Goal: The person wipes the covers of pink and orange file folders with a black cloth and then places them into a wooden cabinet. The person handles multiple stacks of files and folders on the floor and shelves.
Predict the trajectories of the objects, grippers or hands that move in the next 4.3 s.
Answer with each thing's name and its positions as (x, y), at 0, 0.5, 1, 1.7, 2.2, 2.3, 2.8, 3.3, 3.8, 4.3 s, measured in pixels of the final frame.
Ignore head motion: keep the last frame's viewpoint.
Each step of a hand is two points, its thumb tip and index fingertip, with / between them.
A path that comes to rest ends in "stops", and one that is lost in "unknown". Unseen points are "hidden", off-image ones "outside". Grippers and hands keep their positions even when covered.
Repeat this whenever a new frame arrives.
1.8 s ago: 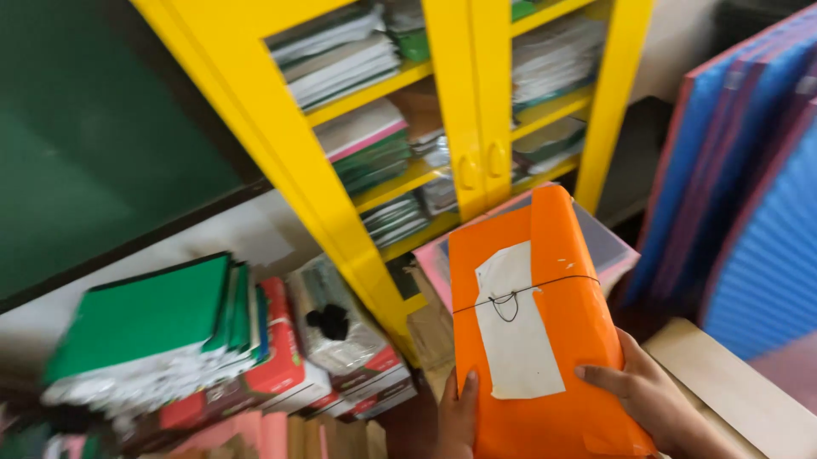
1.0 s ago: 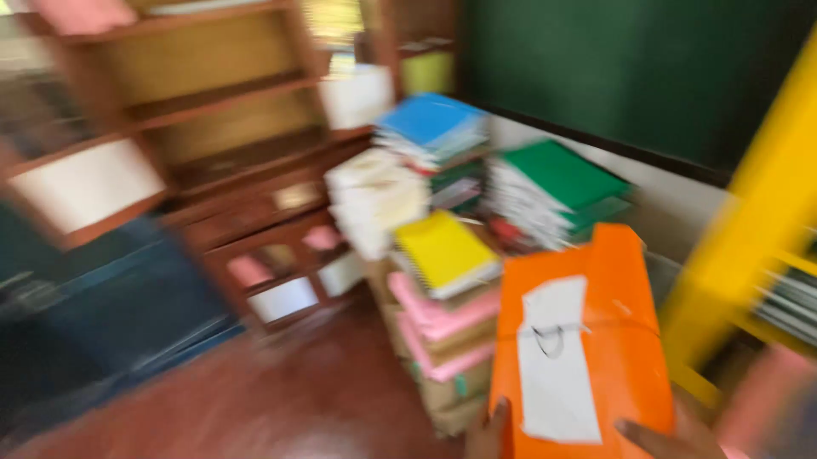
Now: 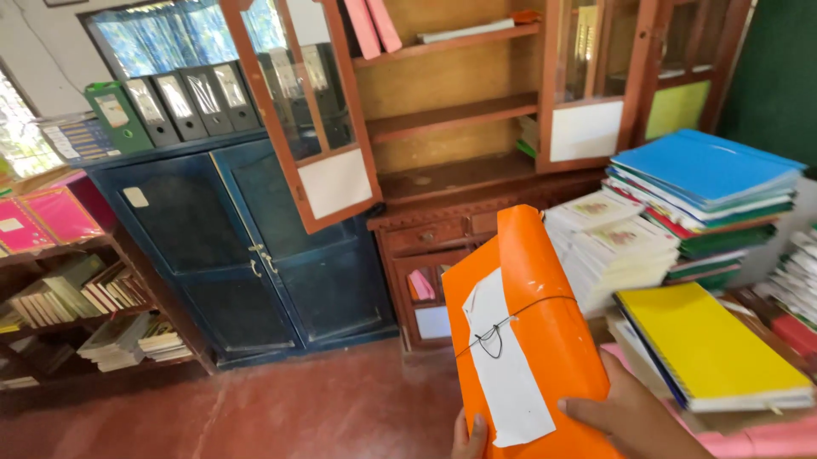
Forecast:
orange file folder tied with string: (523, 342) (481, 212) (466, 169) (435, 87) (417, 66) (410, 64) (412, 66) (398, 47) (403, 49) (399, 28)
left hand: (476, 415)/(473, 398) (462, 282)/(459, 272) (452, 234)/(443, 229) (426, 126)/(434, 126) (425, 129)/(433, 125) (423, 127)/(432, 124) (412, 92)/(427, 91) (403, 81)/(416, 82) (404, 53)/(381, 43) (405, 24)/(382, 17)
right hand: (574, 409)/(569, 358) (522, 250)/(501, 217) (522, 211)/(512, 183) (435, 126)/(442, 108) (419, 93)/(419, 75) (416, 91)/(414, 74) (409, 70)/(414, 43) (415, 81)/(417, 55) (412, 79)/(417, 57) (406, 61)/(413, 39)

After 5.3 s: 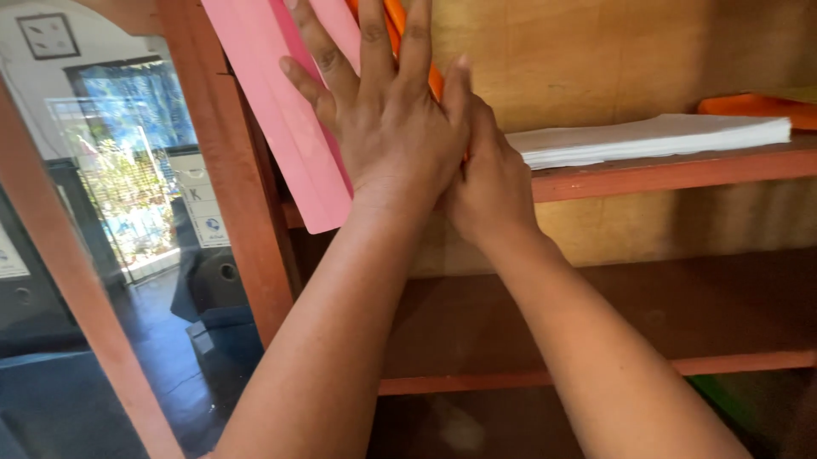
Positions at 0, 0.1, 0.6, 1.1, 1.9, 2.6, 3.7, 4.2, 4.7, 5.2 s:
orange file folder tied with string: (408, 45) (408, 47) (408, 96) (408, 96) (408, 96) (408, 96) (408, 96) (408, 96) (408, 96) hidden
stack of white paper: (641, 139) (641, 139) (641, 139) (641, 139) (635, 150) (653, 153) (713, 143) (728, 139) (815, 136) (815, 136)
left hand: (460, 62)/outside (451, 66)/outside (489, 147)/(483, 63) (633, 211)/(632, 143) (528, 175)/(491, 125) (551, 178)/(526, 167) (619, 172)/(580, 160) (654, 157)/(599, 125) (756, 332)/(712, 247) outside
right hand: (437, 152)/(462, 87) (434, 150)/(456, 84) (542, 253)/(551, 208) (771, 229)/(757, 195) (775, 156)/(765, 119) (793, 159)/(778, 115) outside outside outside outside

